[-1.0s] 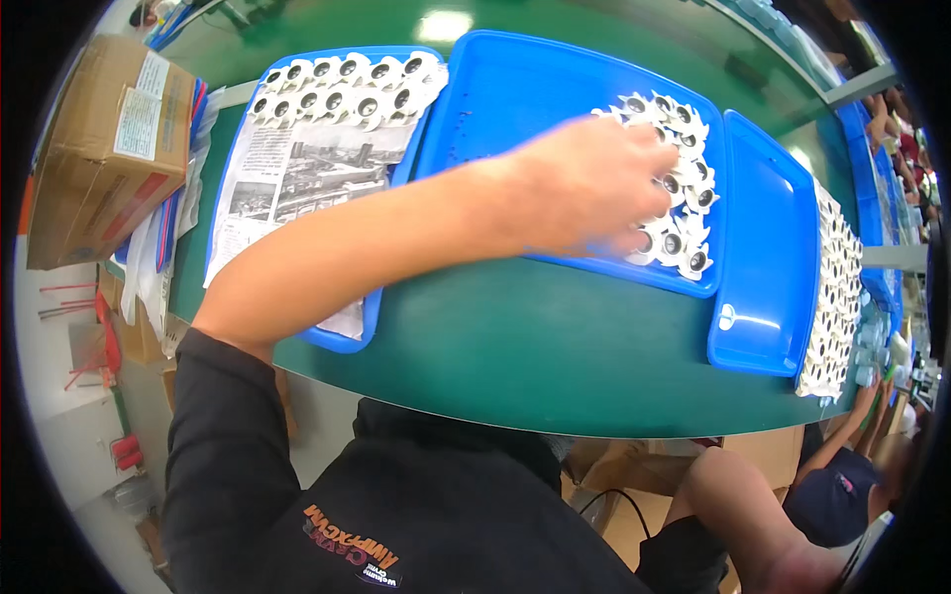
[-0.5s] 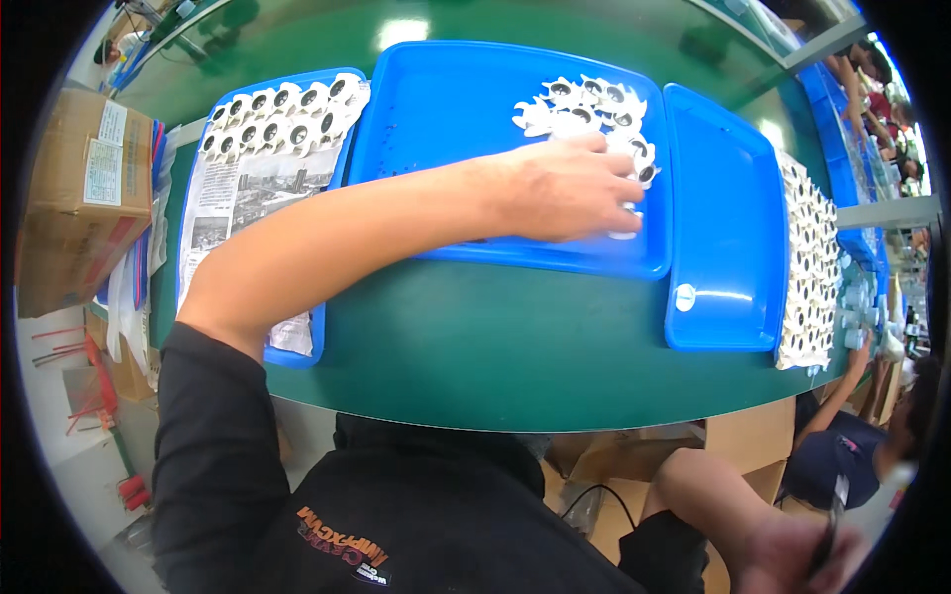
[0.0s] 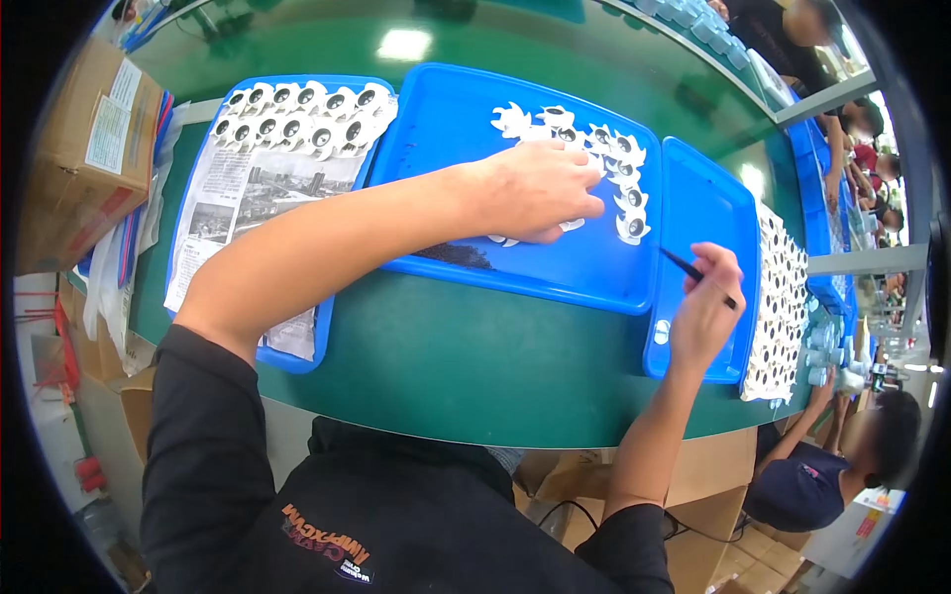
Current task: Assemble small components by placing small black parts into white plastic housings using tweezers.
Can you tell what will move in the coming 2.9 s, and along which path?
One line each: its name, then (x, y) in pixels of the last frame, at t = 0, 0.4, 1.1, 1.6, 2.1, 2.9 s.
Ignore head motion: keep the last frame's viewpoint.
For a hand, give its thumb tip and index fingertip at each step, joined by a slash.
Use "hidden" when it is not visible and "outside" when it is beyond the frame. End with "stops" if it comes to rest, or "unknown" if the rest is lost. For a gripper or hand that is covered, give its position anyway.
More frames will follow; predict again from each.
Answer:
black tweezers: (695, 275) (638, 254) (552, 290) (550, 293) stops
white plastic fan-shaped housing: hidden (518, 163) (451, 321) (450, 316) stops
left hand: (551, 226)/(577, 211) (498, 194)/(530, 153) (438, 350)/(452, 312) (433, 346)/(437, 310) (431, 339)/(432, 309) (435, 337)/(434, 306)
right hand: (724, 255)/(688, 253) (619, 237)/(620, 243) (530, 281)/(542, 284) (528, 285)/(540, 289) stops

